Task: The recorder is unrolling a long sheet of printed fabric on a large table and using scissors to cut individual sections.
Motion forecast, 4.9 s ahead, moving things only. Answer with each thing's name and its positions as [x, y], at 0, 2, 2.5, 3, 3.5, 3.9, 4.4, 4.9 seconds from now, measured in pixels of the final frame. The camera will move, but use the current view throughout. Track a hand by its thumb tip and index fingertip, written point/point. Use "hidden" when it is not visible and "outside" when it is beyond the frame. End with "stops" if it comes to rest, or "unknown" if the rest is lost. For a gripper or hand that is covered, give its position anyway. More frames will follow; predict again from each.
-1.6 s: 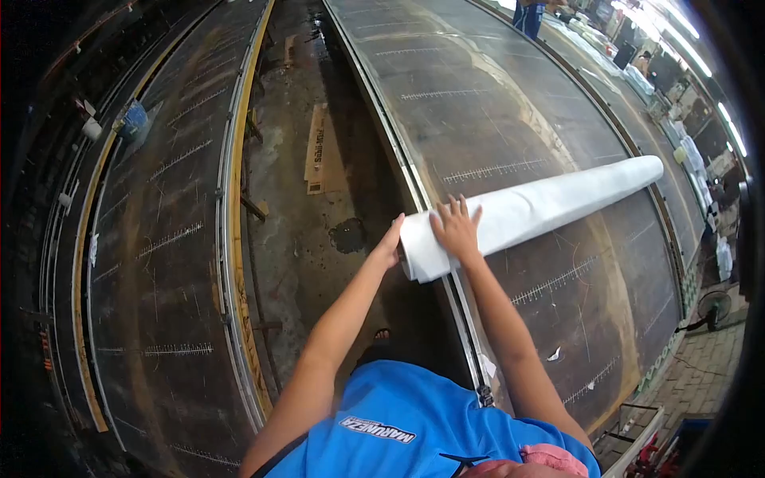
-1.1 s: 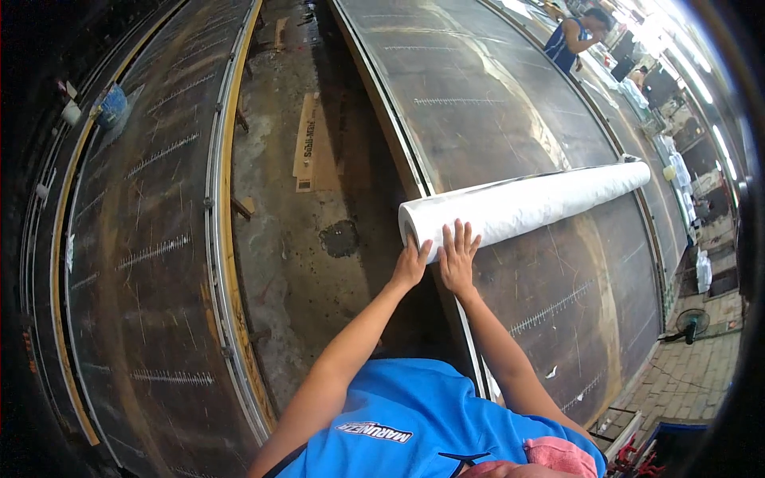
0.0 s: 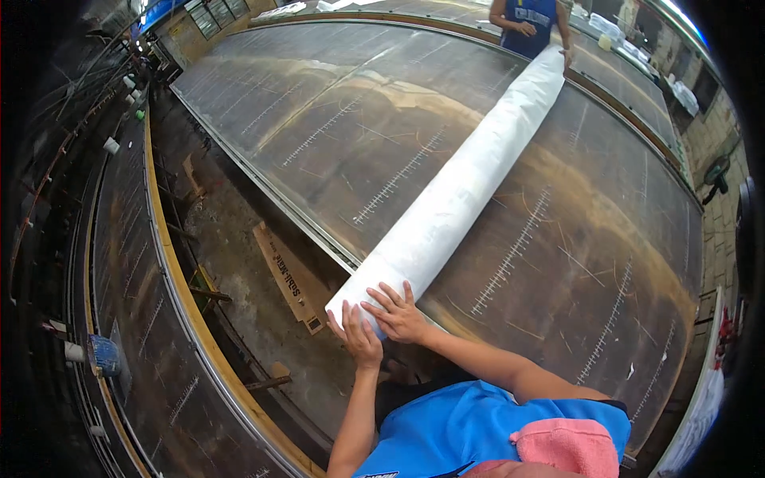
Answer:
roll of white printed fabric: [469, 179] [243, 103] [228, 100] [223, 93] [207, 92] [203, 91] [197, 86] [191, 83]
left hand: [366, 322]/[357, 306] [210, 145]/[210, 145] [211, 139]/[207, 132] [182, 139]/[182, 140] [174, 144]/[175, 146] [173, 128]/[175, 129] [170, 118]/[172, 118] [167, 112]/[169, 111]
right hand: [380, 319]/[365, 302] [234, 166]/[234, 153] [226, 134]/[237, 134] [214, 112]/[219, 117] [201, 101]/[208, 106] [199, 95]/[206, 99] [193, 91]/[200, 94] [187, 89]/[193, 91]

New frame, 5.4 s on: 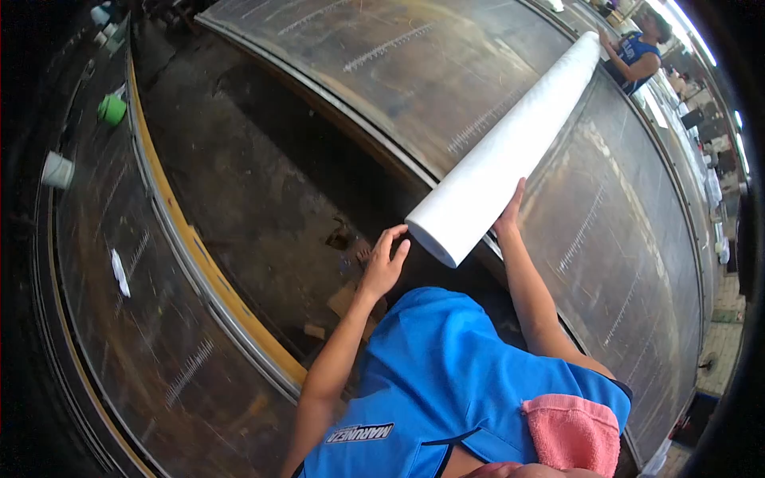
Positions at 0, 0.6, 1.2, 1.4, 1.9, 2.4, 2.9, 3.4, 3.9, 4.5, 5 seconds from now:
roll of white printed fabric: [516, 146] [447, 92] [382, 48] [365, 42] [315, 18] [284, 3] outside outside outside stops
left hand: [407, 242]/[404, 228] [298, 140]/[300, 132] [213, 90]/[218, 87] [217, 83]/[222, 80] [201, 64]/[205, 63] [186, 52]/[191, 51] [184, 38]/[188, 37] [180, 42]/[185, 46] [186, 37]/[192, 37] [188, 39]/[193, 39] [193, 31]/[199, 31]
right hand: [526, 180]/[500, 171] [428, 86]/[424, 94] [340, 40]/[346, 53] [323, 31]/[330, 44] [280, 16]/[283, 28] [243, 11]/[253, 19] [229, 5]/[242, 10] [226, 3]/[240, 7] [201, 29]/[202, 36] [195, 38]/[195, 43] [199, 24]/[201, 27]

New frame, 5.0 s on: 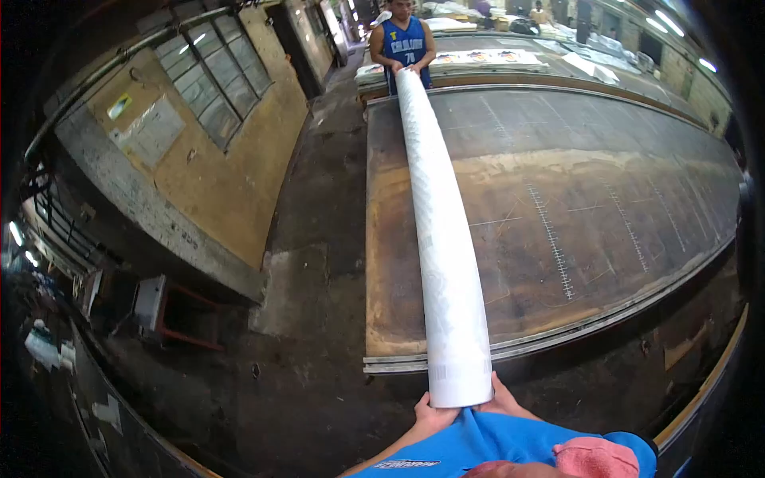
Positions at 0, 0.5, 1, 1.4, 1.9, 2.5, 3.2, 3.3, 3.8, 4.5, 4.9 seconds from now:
roll of white printed fabric: [442, 221] [439, 217] [442, 225] [494, 211] [556, 219] [628, 232] [676, 223] [678, 220] [700, 217] [709, 207] [719, 204]
left hand: [428, 391]/[445, 381] [426, 370]/[440, 362] [416, 343]/[415, 341] [539, 341]/[521, 314] [577, 318]/[557, 295] [655, 310]/[660, 296] [692, 288]/[696, 280] [702, 277]/[703, 272] [712, 275]/[716, 263] [722, 240]/[724, 233] [730, 246]/[731, 238]
right hand: [495, 371]/[470, 372] [485, 354]/[463, 355] [501, 384]/[490, 392] [549, 369]/[550, 362] [591, 345]/[596, 328] [641, 358]/[647, 351] [683, 424]/[686, 430] [681, 424]/[685, 431] [685, 428]/[685, 434] [723, 258]/[726, 251] [738, 246]/[740, 244]

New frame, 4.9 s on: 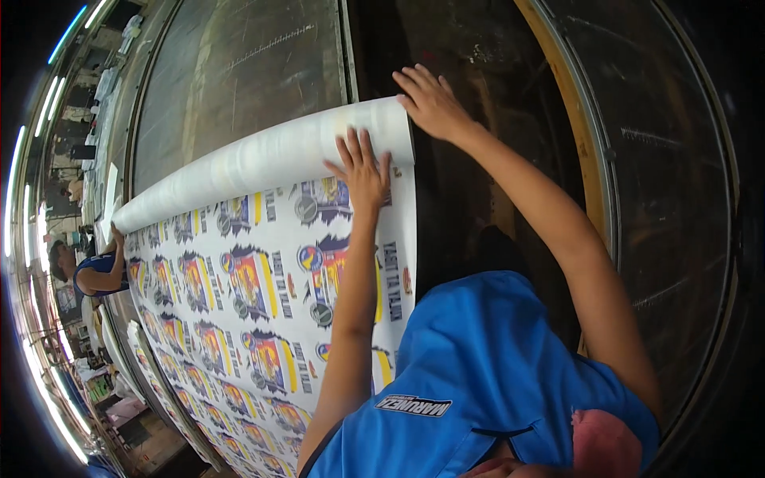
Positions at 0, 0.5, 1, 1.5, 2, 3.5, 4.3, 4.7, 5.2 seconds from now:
roll of white printed fabric: [257, 164] [262, 51] outside outside outside outside outside stops
left hand: [386, 152]/[362, 129] [337, 15]/[329, 7] outside outside outside outside outside outside outside
right hand: [400, 104]/[399, 79] [370, 22]/[365, 6] outside outside outside outside outside outside outside

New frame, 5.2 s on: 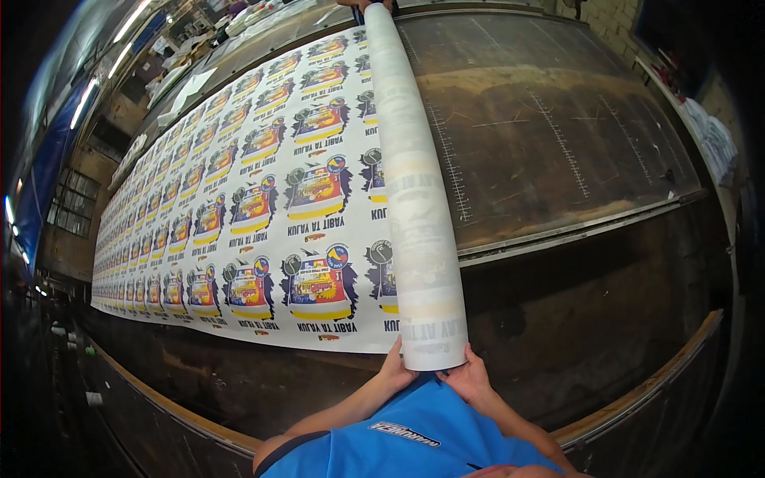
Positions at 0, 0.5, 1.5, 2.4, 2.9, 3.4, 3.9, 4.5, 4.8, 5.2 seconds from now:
roll of white printed fabric: [414, 173] [411, 168] [411, 179] [529, 161] [584, 169] [631, 180] [643, 155] [646, 152] [643, 139] [642, 122]
black-handled scissors: [668, 176] [668, 176] [668, 176] [668, 176] [668, 176] [690, 207] [673, 215] [717, 205] [693, 180] [670, 177]
left hand: [401, 334]/[425, 334] [404, 329]/[428, 326] [389, 286]/[410, 281] [553, 238]/[543, 240] [626, 219]/[612, 226] [670, 234]/[649, 220] [684, 228]/[672, 210] [685, 228]/[670, 220] [687, 224]/[672, 211] [653, 286]/[649, 280]
right hand: [467, 343]/[451, 340] [472, 340]/[453, 335] [552, 394]/[550, 387] [629, 356]/[629, 351] [675, 306]/[673, 302] [678, 222]/[675, 212] [674, 218]/[671, 211] [699, 217]/[695, 209] [692, 183]/[690, 173] [673, 185]/[671, 175]

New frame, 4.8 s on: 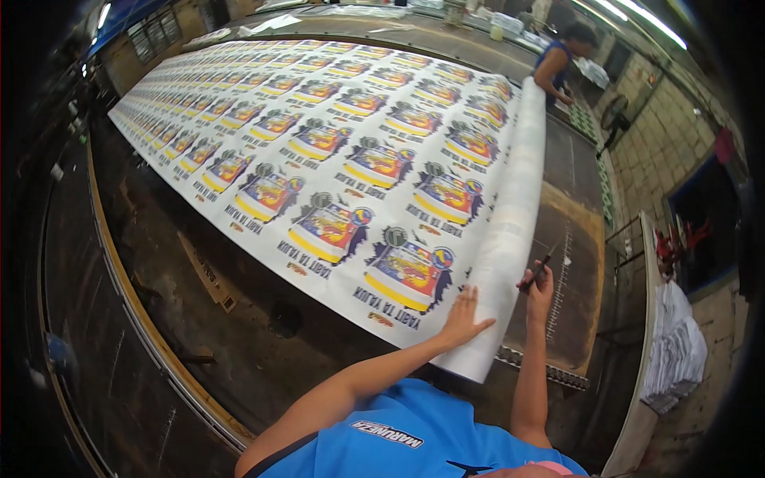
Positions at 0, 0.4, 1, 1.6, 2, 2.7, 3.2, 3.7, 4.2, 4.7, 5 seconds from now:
roll of white printed fabric: [514, 215] [520, 196] [520, 196] [520, 196] [520, 196] hidden hidden hidden hidden hidden hidden
black-handled scissors: [537, 271] [475, 247] [476, 237] [271, 170] [228, 158] [190, 143] [167, 130] [153, 119] [161, 106] [115, 109] [115, 109]
left hand: [492, 321]/[473, 287] [382, 339]/[388, 333] [240, 237]/[250, 240] [219, 228]/[226, 232] [169, 227]/[175, 228] [155, 247]/[158, 251] [141, 230]/[144, 232] [124, 205]/[127, 207] [115, 188]/[117, 188] [106, 177]/[108, 178] [107, 166]/[108, 167]
right hand: [531, 274]/[540, 263] [490, 256]/[492, 241] [492, 259]/[504, 249] [287, 198]/[294, 184] [254, 177]/[259, 166] [231, 162]/[235, 154] [185, 141]/[185, 136] [199, 141]/[204, 140] [179, 118]/[183, 115] [137, 125]/[141, 121] [138, 125]/[142, 120]

